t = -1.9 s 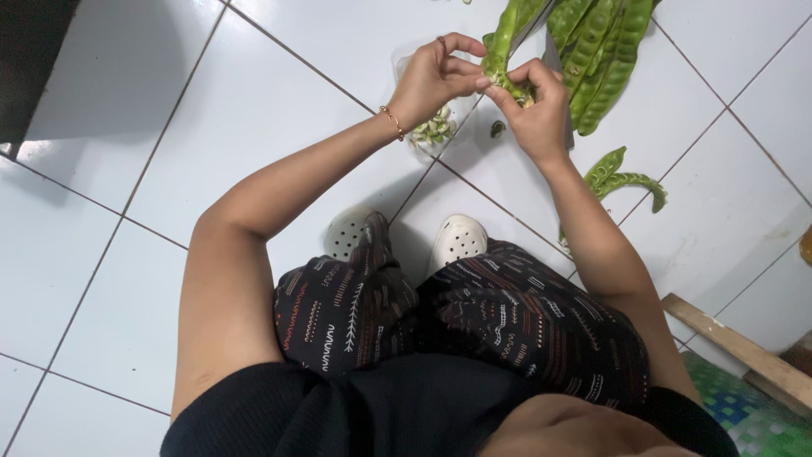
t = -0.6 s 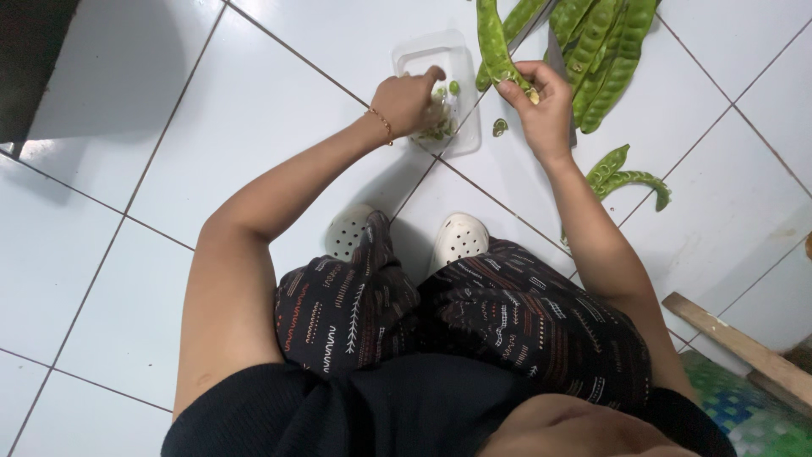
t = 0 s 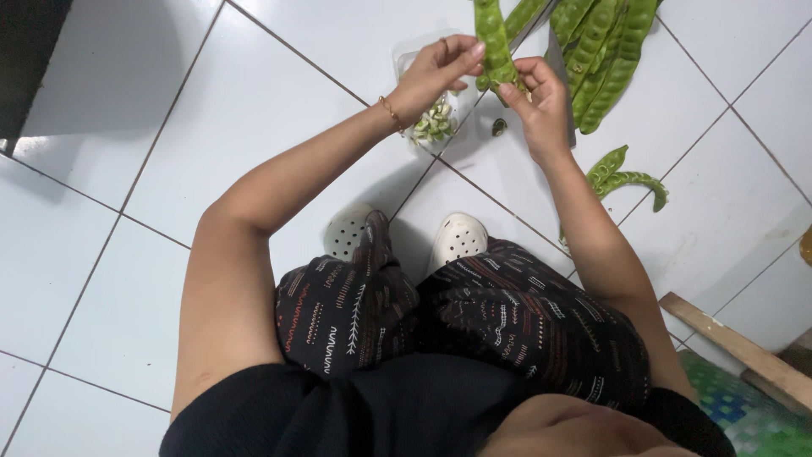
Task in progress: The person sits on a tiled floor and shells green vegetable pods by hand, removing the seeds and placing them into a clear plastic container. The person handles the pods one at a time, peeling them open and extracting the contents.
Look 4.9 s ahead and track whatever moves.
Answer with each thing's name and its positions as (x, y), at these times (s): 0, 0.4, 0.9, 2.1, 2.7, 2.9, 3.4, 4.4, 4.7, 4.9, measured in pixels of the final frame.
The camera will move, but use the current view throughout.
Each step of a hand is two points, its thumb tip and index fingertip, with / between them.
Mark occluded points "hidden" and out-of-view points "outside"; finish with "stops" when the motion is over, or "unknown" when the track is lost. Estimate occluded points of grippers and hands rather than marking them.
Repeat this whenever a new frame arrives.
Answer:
green bean pod: (495, 53) (485, 59) (484, 69) (490, 85) (487, 68) (489, 72) (495, 78) (503, 96) (501, 93) (501, 90)
left hand: (476, 52)/(482, 52) (487, 71)/(489, 51) (486, 65)/(483, 70) (486, 61)/(490, 90) (486, 64)/(483, 65) (484, 59)/(485, 72) (487, 62)/(481, 70) (481, 98)/(501, 88) (485, 92)/(494, 87) (487, 89)/(487, 85)
right hand: (500, 87)/(507, 71) (492, 94)/(491, 86) (484, 99)/(485, 93) (484, 117)/(495, 105) (487, 94)/(495, 88) (486, 98)/(494, 88) (487, 104)/(501, 94) (482, 103)/(489, 96) stops

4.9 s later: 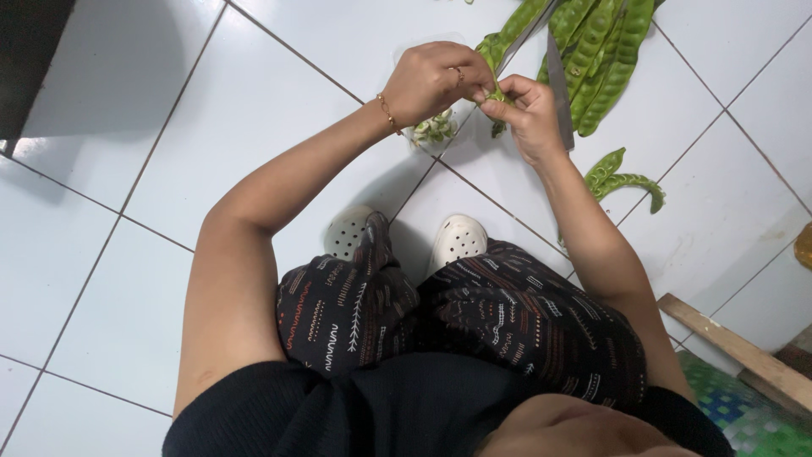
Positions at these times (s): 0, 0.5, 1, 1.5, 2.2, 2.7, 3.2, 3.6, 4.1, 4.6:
green bean pod: (497, 93) (495, 84) (499, 65) (498, 61) (487, 73) (488, 77) (494, 86) (496, 74) (493, 80) (496, 87)
pale green bean seed: hidden (479, 97) (468, 68) hidden hidden hidden hidden hidden hidden hidden
left hand: (483, 92)/(484, 88) (479, 95)/(482, 86) (462, 65)/(469, 60) (435, 125)/(432, 120) (484, 71)/(484, 62) (483, 67)/(486, 59) (484, 69)/(482, 63) (487, 62)/(486, 58) (485, 66)/(490, 68) (488, 70)/(493, 84)
right hand: (485, 106)/(490, 95) (490, 102)/(492, 94) (503, 91)/(503, 81) (501, 90)/(502, 80) (504, 104)/(489, 91) (485, 103)/(487, 103) (486, 109)/(487, 105) (496, 97)/(491, 92) (490, 100)/(498, 92) (502, 102)/(502, 95)

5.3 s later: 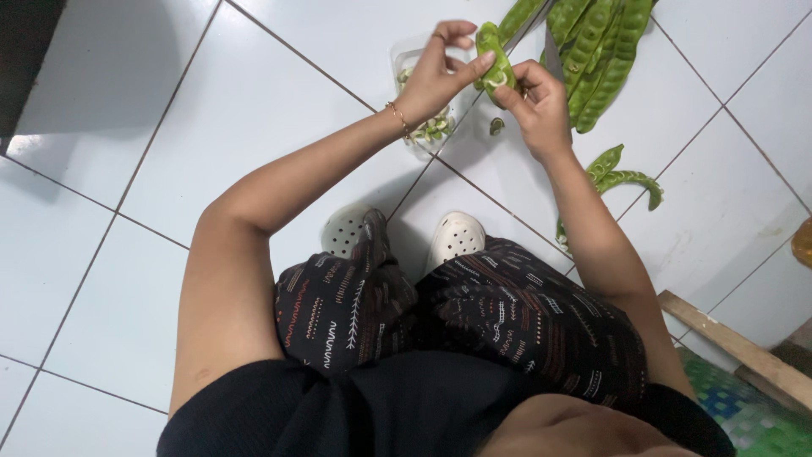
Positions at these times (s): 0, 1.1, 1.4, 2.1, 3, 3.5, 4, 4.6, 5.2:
green bean pod: (497, 69) (511, 74) (513, 75) (506, 82) (498, 90) (495, 86) (503, 75) (511, 64) (494, 68)
left hand: (490, 58)/(472, 24) (487, 84)/(507, 69) (498, 96)/(515, 62) (498, 94)/(497, 72) (480, 67)/(482, 49) (466, 64)/(470, 59) (475, 80)/(471, 66) (440, 122)/(443, 110) (448, 121)/(460, 93)
right hand: (496, 90)/(502, 85) (497, 94)/(507, 86) (501, 90)/(506, 87) (518, 71)/(508, 85) (516, 66)/(503, 83) (514, 69)/(503, 81) (521, 67)/(509, 79) (530, 64)/(520, 76) (515, 70)/(507, 73)

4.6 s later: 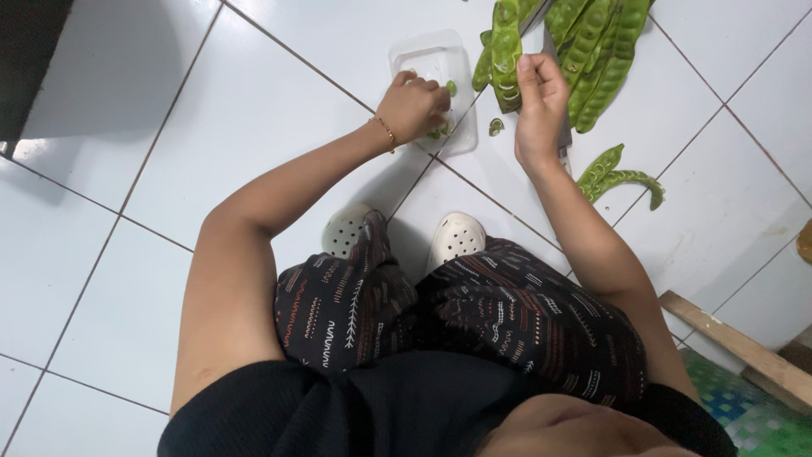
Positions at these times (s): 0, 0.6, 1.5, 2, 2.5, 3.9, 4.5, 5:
green bean pod: (506, 61) (489, 66) (487, 71) (484, 74) (485, 78) (492, 89) (503, 75) (497, 82)
left hand: (439, 121)/(441, 109) (446, 120)/(458, 91) (487, 61)/(483, 64) (482, 54)/(469, 82) (486, 55)/(472, 85) (488, 57)/(487, 88) (492, 65)/(494, 80) (488, 71)/(487, 91)
right hand: (526, 61)/(516, 73) (511, 67)/(503, 70) (481, 88)/(486, 87) (473, 95)/(484, 96) (473, 99)/(487, 100) (512, 73)/(504, 92) (523, 70)/(511, 87) (516, 72)/(507, 89)

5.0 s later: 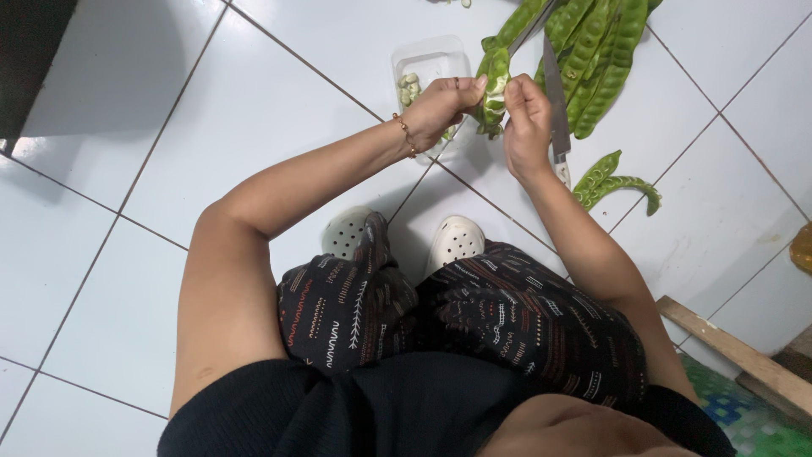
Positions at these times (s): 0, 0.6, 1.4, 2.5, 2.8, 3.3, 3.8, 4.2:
green bean pod: (495, 93) (497, 107) (498, 108) (504, 92) (504, 90) (511, 86) (516, 84) (512, 80)
pale green bean seed: hidden (502, 84) (500, 89) (372, 108) (372, 108) hidden hidden hidden
left hand: (486, 82)/(485, 101) (500, 97)/(479, 81) (501, 94)/(489, 91) (482, 69)/(490, 72) (483, 70)/(488, 75) (468, 57)/(473, 64) outside outside
right hand: (514, 84)/(505, 100) (510, 88)/(500, 104) (513, 89)/(505, 108) (520, 82)/(511, 101) (521, 81)/(511, 100) (527, 81)/(514, 96) (537, 73)/(518, 79) (532, 65)/(513, 78)

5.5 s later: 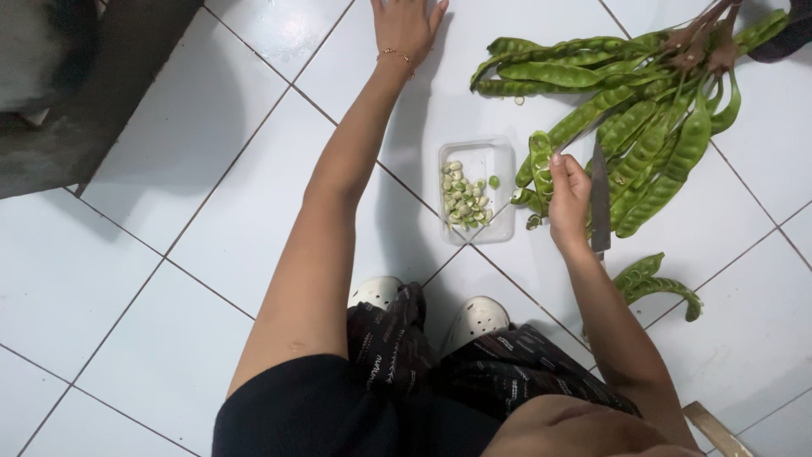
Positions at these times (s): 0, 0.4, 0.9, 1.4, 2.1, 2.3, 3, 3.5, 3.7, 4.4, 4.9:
green bean pod: (542, 169) (544, 164) (549, 166) (556, 166) (553, 163) (550, 163) (532, 159) (524, 158) stops
pale green bean seed: hidden hidden (485, 118) (487, 148) (474, 148) (471, 148) hidden hidden hidden hidden hidden
left hand: (445, 3)/(427, 1) (473, 49)/(462, 1) (481, 169)/(494, 123) (478, 192)/(495, 153) (464, 193)/(470, 165) (460, 186)/(468, 164) (527, 143)/(522, 139) (524, 143)/(516, 145) (524, 143)/(515, 144) (516, 142)/(517, 151) (516, 132)/(522, 150)
right hand: (558, 156)/(547, 176) (560, 154)/(549, 173) (566, 158)/(552, 175) (574, 158)/(557, 169) (564, 156)/(556, 157) (549, 161)/(550, 164) (532, 160)/(531, 158) (512, 169)/(518, 163) (515, 170)/(518, 162) (511, 176)/(521, 164) (517, 169)/(518, 165)

